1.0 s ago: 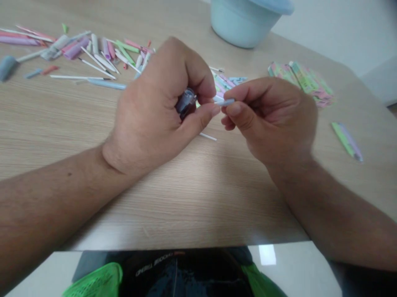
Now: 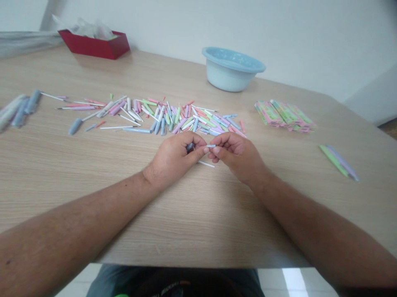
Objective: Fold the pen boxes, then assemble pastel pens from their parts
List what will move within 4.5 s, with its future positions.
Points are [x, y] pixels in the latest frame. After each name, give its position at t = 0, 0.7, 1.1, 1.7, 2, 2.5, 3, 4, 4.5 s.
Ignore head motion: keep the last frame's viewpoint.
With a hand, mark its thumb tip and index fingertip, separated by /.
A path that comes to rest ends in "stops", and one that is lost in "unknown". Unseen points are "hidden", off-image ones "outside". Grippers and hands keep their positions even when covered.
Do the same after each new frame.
left hand: [206, 148]/[203, 150] [207, 148]/[202, 151] [206, 149]/[201, 152] [206, 150]/[202, 152] [205, 149]/[202, 151] [206, 149]/[204, 149] [206, 149]/[203, 151] [192, 142]/[199, 128] [192, 127]/[192, 121]

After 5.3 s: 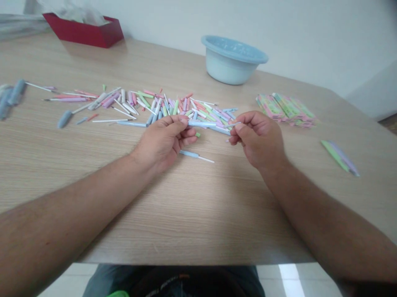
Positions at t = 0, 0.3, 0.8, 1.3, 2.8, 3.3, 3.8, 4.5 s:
short light blue pen grip section: [201, 124] [205, 134] [208, 138] [206, 128] [204, 124] [191, 106] [193, 106] [195, 113]
light blue pen barrel with white refill: [191, 154] [191, 154] [191, 154] [191, 154] [191, 154] [189, 154] [196, 151] [205, 142]
small thin light blue pen insert: [231, 125] [234, 124] [234, 124] [233, 124] [215, 130] hidden hidden hidden
left hand: [188, 120]/[188, 122] [196, 131]/[190, 122] [199, 136]/[191, 130] [193, 129]/[188, 123] [203, 134]/[203, 130] [193, 116]/[188, 112] [193, 118]/[189, 113] [195, 124]/[193, 120]
right hand: [231, 125]/[234, 124] [236, 123]/[238, 121] [236, 124]/[238, 122] [233, 125]/[236, 123] [220, 142]/[216, 136] [197, 157]/[193, 151] [205, 153]/[201, 152] [213, 146]/[209, 143]

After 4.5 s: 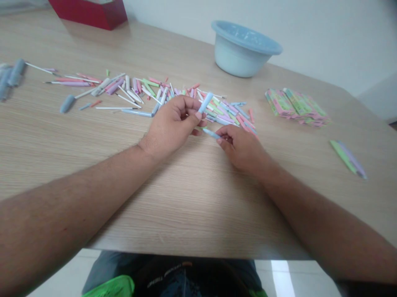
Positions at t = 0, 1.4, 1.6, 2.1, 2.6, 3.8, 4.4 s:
short light blue pen grip section: [205, 104] [221, 133] [221, 132] [222, 133] [222, 134] [218, 131] [217, 134]
light blue pen barrel with white refill: [213, 134] [261, 97] [250, 105] [245, 112] [247, 118] [242, 129] [242, 132]
left hand: [203, 116]/[202, 111] [217, 142]/[217, 140] [219, 142]/[217, 140] [218, 145]/[217, 141] [217, 142]/[217, 141] [206, 137]/[211, 135] [204, 136]/[210, 133]
right hand: [219, 140]/[215, 137] [240, 113]/[239, 112] [231, 119]/[231, 118] [229, 126]/[230, 125] [228, 130]/[235, 127] [231, 134]/[233, 129] [232, 134]/[232, 135]

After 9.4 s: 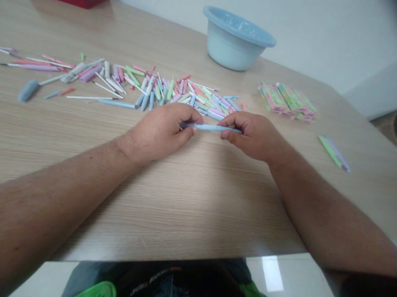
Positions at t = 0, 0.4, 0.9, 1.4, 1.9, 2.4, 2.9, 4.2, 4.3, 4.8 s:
short light blue pen grip section: [206, 127] [206, 131] [205, 128] [205, 130] [205, 130] [202, 136] [202, 135] [199, 134] [199, 132] [199, 129]
light blue pen barrel with white refill: [228, 130] [219, 133] [227, 131] [225, 132] [219, 132] [221, 136] [218, 136] [213, 135] [213, 133] [213, 131]
left hand: [192, 128]/[199, 127] [193, 130]/[199, 128] [192, 130]/[199, 128] [192, 130]/[199, 128] [192, 131]/[198, 129] [194, 139]/[196, 137] [198, 139]/[196, 139] [189, 137]/[201, 124] [190, 134]/[202, 117] [191, 133]/[193, 114]
right hand: [220, 134]/[217, 131] [220, 129]/[226, 144] [219, 136]/[214, 129] [218, 135]/[212, 135] [217, 130]/[217, 132] [213, 140]/[205, 135] [210, 141]/[208, 137] [210, 135]/[209, 136] [209, 135]/[209, 136] [212, 131]/[212, 134]

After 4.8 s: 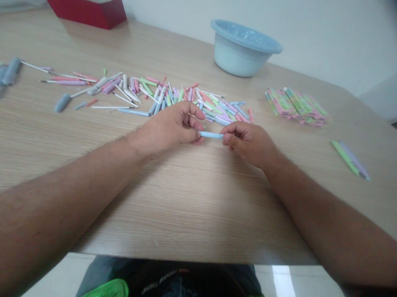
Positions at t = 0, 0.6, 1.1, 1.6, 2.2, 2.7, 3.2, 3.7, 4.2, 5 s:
short light blue pen grip section: [208, 134] [209, 128] [199, 123] [197, 128] [200, 134] [201, 134] [200, 135] [217, 157] [217, 163] [215, 160]
light blue pen barrel with white refill: [221, 136] [227, 130] [225, 131] [227, 141] [230, 141] [231, 142] [230, 143] [239, 154] [245, 162] [247, 159]
left hand: [200, 139]/[202, 120] [202, 128]/[201, 114] [206, 121]/[204, 117] [208, 126]/[207, 125] [221, 136]/[209, 132] [222, 135]/[212, 133] [218, 137]/[211, 134] [217, 166]/[215, 161] [220, 170]/[223, 168] [220, 167]/[222, 164]
right hand: [220, 136]/[220, 139] [228, 131]/[228, 133] [230, 133]/[228, 131] [226, 146]/[225, 137] [230, 146]/[226, 141] [231, 148]/[228, 142] [231, 149]/[229, 144] [238, 157]/[232, 156] [238, 168]/[232, 164] [244, 163]/[236, 160]

